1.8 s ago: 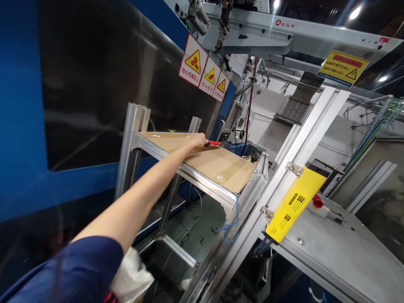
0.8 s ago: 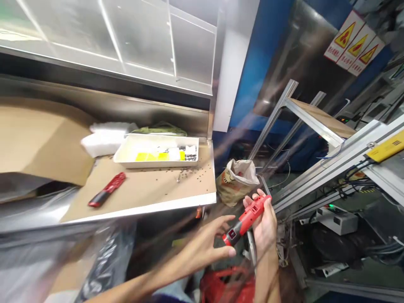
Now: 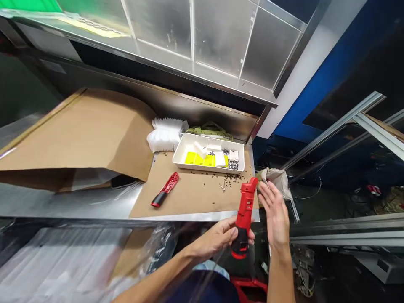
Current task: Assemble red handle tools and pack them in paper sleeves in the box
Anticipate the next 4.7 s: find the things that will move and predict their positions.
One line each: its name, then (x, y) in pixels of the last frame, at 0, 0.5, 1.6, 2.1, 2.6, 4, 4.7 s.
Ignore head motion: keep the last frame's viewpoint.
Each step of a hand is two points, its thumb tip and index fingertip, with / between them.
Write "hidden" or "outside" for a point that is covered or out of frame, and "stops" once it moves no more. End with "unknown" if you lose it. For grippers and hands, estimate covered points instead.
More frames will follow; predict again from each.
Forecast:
red and black tool housing: (245, 217) (220, 183) (199, 182) (199, 187) (202, 189) (200, 180) (200, 175)
left hand: (240, 232)/(254, 227) (217, 191)/(231, 187) (213, 186)/(220, 182) (214, 192)/(221, 188) (214, 194)/(217, 193) (213, 186)/(217, 181) (211, 177)/(216, 174)

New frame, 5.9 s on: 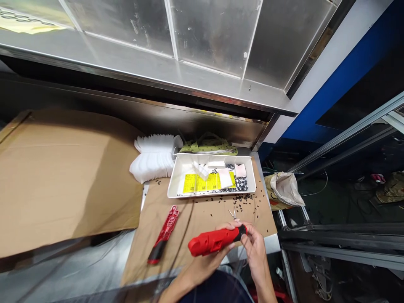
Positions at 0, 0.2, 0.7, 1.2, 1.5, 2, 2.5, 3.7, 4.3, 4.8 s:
red and black tool housing: (217, 240) (211, 219) (206, 214) (211, 224) (212, 225) (212, 219) (213, 197) (234, 235) (237, 238) (238, 239)
metal nail clippers: (234, 215) (234, 215) (234, 215) (234, 215) (234, 215) (234, 215) (234, 215) (247, 273) (241, 281) (239, 283)
left hand: (234, 245)/(236, 230) (223, 227)/(227, 213) (212, 220)/(216, 201) (228, 232)/(232, 215) (228, 231)/(231, 217) (226, 226)/(229, 210) (214, 215)/(216, 197) (230, 230)/(240, 217) (237, 235)/(243, 218) (239, 238)/(245, 218)
right hand: (239, 232)/(234, 226) (245, 229)/(238, 231) (242, 227)/(236, 227) (235, 230)/(228, 223) (238, 228)/(234, 221) (249, 224)/(237, 222) (246, 216)/(243, 216) (249, 284)/(258, 281) (248, 287)/(253, 289) (247, 289)/(252, 291)

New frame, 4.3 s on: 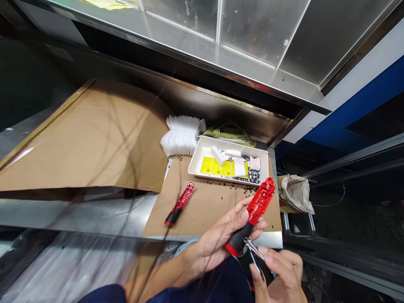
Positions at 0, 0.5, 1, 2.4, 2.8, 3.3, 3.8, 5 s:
red and black tool housing: (251, 216) (252, 217) (255, 223) (257, 226) (257, 224) (257, 223) (258, 225) (207, 203)
metal nail clippers: (254, 251) (252, 251) (272, 263) (270, 264) (258, 259) (258, 258) hidden (238, 209)
left hand: (253, 212)/(258, 201) (255, 214)/(259, 202) (252, 212)/(262, 209) (256, 210)/(266, 216) (255, 213)/(263, 206) (257, 213)/(264, 206) (254, 208)/(268, 220) (206, 206)/(209, 199)
right hand: (256, 262)/(260, 265) (255, 262)/(259, 265) (269, 270)/(276, 287) (268, 273)/(277, 288) (260, 265)/(266, 277) (261, 263)/(264, 274) unknown

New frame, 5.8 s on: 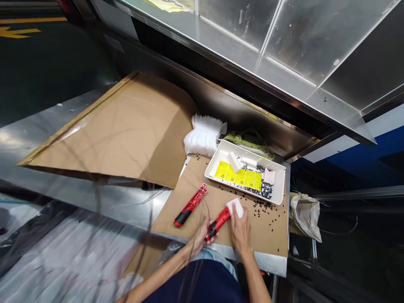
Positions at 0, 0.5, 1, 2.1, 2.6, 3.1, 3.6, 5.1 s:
red and black tool housing: (219, 222) (219, 224) (219, 222) (222, 223) (222, 220) (223, 220) (224, 219) (219, 213)
white sponge pad: (235, 207) (226, 218) (229, 209) (230, 220) (235, 213) (237, 213) (238, 213) (239, 203)

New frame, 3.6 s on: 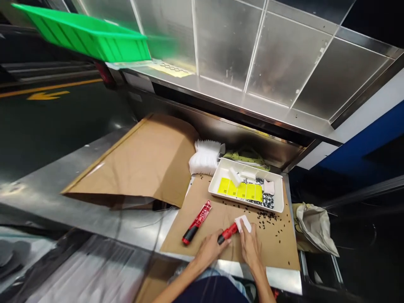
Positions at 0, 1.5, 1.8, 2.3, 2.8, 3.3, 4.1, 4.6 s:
red and black tool housing: (230, 231) (225, 225) (224, 223) (225, 232) (233, 224) (238, 225) (227, 229) (227, 229)
red and black tool housing: (197, 223) (197, 223) (197, 223) (197, 223) (197, 223) (197, 223) (198, 216) (234, 233)
white sponge pad: (243, 224) (243, 214) (243, 214) (243, 223) (250, 219) (262, 213) (257, 226) (261, 217)
left hand: (229, 238)/(225, 237) (217, 215)/(221, 233) (216, 214)/(221, 231) (229, 224)/(225, 237) (232, 226)/(232, 236) (231, 225)/(232, 237) (197, 223)/(190, 214) (225, 232)/(232, 244)
right hand: (244, 227)/(241, 216) (238, 229)/(237, 214) (236, 229)/(235, 215) (246, 228)/(242, 214) (249, 232)/(245, 215) (253, 230)/(251, 211) (262, 228)/(255, 218) (261, 230)/(263, 210)

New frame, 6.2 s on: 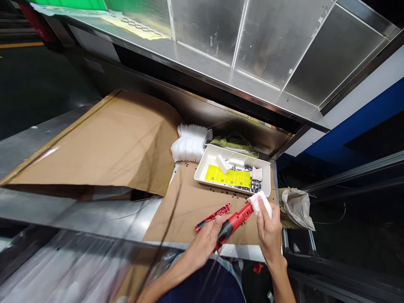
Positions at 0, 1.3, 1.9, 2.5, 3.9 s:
red and black tool housing: (234, 223) (236, 222) (237, 223) (235, 213) (237, 214)
white sponge pad: (260, 205) (274, 207) (266, 202) (268, 194) (250, 208)
left hand: (220, 216)/(232, 218) (225, 208)/(235, 221) (230, 207)/(237, 219) (228, 199)/(238, 214) (233, 204)/(236, 221)
right hand: (253, 224)/(251, 205) (268, 222)/(273, 202) (264, 220)/(262, 201) (263, 209)/(264, 192) (256, 214)/(256, 196)

